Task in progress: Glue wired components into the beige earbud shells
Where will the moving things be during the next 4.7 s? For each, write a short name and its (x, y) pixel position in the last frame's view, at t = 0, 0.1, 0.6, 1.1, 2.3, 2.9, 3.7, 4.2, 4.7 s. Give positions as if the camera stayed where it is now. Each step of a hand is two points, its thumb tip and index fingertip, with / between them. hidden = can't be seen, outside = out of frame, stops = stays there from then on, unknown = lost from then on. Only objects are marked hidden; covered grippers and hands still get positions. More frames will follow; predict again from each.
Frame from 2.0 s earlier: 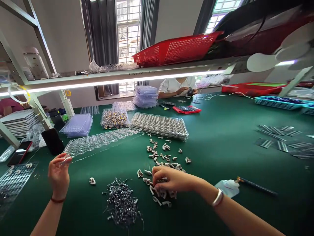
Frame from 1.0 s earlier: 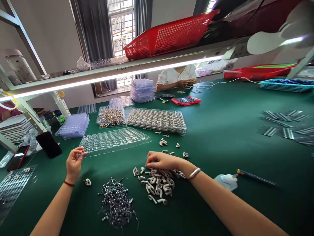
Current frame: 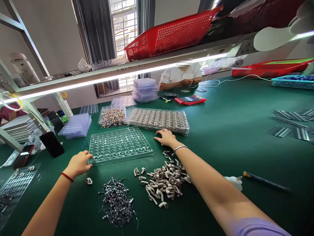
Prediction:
pile of beige earbud shells: (166, 180) (164, 179) (161, 180) (162, 176) (148, 174) (172, 184) (168, 183) stops
needle-tip glue bottle: (234, 182) (234, 182) (234, 182) (224, 175) (227, 155) stops
beige earbud shell: (89, 181) (89, 181) (89, 181) (89, 181) hidden (89, 187) (96, 183) (136, 168) (125, 156)
left hand: (94, 164)/(97, 161) (107, 164)/(110, 161) (153, 184)/(150, 166) (158, 171)/(155, 158) (147, 154)/(146, 151) (88, 184)/(90, 182) (100, 181)/(96, 180) (139, 170)/(134, 167) (125, 152)/(125, 154)
right hand: (155, 136)/(156, 133) (154, 136)/(155, 132) (153, 152)/(154, 152) (216, 171)/(219, 166) (172, 155)/(168, 150) (190, 174)/(183, 170) unknown

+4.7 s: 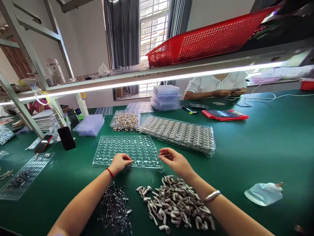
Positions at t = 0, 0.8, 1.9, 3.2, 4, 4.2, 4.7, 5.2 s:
beige earbud shell: (132, 161) (137, 144) (149, 137) (153, 138) stops
left hand: (132, 157)/(132, 159) (137, 144)/(137, 146) (149, 135)/(147, 134) (139, 210)/(143, 207) (131, 213)/(131, 212) (134, 216)/(135, 216) outside (166, 222)/(173, 218)
right hand: (157, 155)/(159, 155) (146, 137)/(146, 136) (149, 139)/(149, 139) (189, 186)/(181, 178) (200, 235)/(195, 219) outside/(187, 226) outside (200, 202)/(201, 204)

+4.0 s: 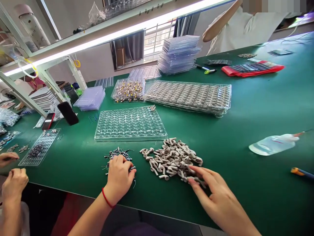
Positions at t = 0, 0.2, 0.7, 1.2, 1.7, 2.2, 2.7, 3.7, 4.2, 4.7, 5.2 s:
pile of beige earbud shells: (173, 159) (172, 158) (174, 158) (175, 153) (165, 156) (156, 153) (159, 148) (165, 156) stops
beige earbud shell: hidden hidden hidden hidden hidden hidden hidden hidden hidden (169, 195) (164, 200)
left hand: (133, 169)/(132, 168) (136, 170)/(136, 170) (161, 185)/(162, 186) (164, 172)/(170, 169) (145, 170)/(149, 168) (158, 176)/(166, 177) (163, 162)/(165, 162) unknown
right hand: (194, 177)/(190, 167) (187, 182)/(182, 173) (167, 191)/(163, 189) (198, 154)/(198, 156) (183, 156)/(179, 155) (173, 142)/(173, 144) (168, 131)/(169, 134) (189, 194)/(184, 183) unknown

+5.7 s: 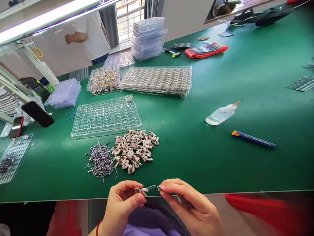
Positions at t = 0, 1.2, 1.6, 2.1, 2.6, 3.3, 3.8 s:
beige earbud shell: (141, 191) (147, 195) (148, 197) (146, 198) (149, 200) stops
small wired component: (156, 187) (157, 195) (157, 196) (156, 197) (157, 197) (159, 198) (160, 198)
left hand: (144, 198)/(141, 189) (151, 204)/(147, 192) (152, 206)/(150, 196) (150, 206)/(148, 196) (152, 209)/(152, 199) stops
right hand: (165, 193)/(162, 192) (164, 197)/(160, 196) (163, 198)/(161, 198) (164, 200)/(160, 200) (168, 201)/(160, 202) (165, 201)/(166, 198) (164, 202)/(166, 198)

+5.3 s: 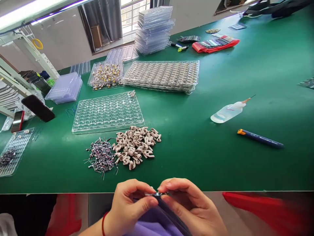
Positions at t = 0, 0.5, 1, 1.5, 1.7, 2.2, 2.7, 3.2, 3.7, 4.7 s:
beige earbud shell: (151, 195) (142, 187) (142, 186) (143, 188) (144, 188) (146, 190) (148, 191) (148, 194) (148, 194) (151, 195)
left hand: (158, 202)/(154, 194) (145, 200)/(156, 194) (137, 186)/(134, 186) (138, 186)/(135, 187) (139, 188)/(137, 187) (149, 198)/(142, 189) (152, 199)/(144, 191) (154, 203)/(146, 194) (153, 202)/(146, 194) (154, 213)/(148, 195)
right hand: (167, 197)/(168, 191) (164, 196)/(166, 190) (171, 195)/(174, 188) (168, 193)/(169, 186) (169, 196)/(171, 189) (166, 200)/(168, 192) (160, 196)/(162, 190) (162, 198)/(164, 188) (161, 198)/(158, 195) (161, 197)/(156, 195)

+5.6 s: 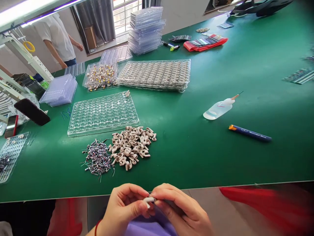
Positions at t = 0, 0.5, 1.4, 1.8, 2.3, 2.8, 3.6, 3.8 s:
beige earbud shell: (148, 201) (148, 201) (147, 200) (148, 200) (147, 198) (137, 192) (143, 198) (144, 202)
left hand: (148, 205)/(148, 198) (150, 203)/(149, 206) (148, 202)/(149, 205) (149, 201)/(149, 204) (149, 200)/(148, 203) (136, 186)/(142, 190) (142, 191)/(147, 198) (142, 195)/(148, 204)
right hand: (159, 200)/(154, 201) (158, 200)/(152, 202) (153, 200)/(150, 201) (152, 201)/(150, 202) (152, 199)/(148, 196) (204, 148)/(213, 143) (161, 186)/(154, 185) (148, 190)/(142, 196)

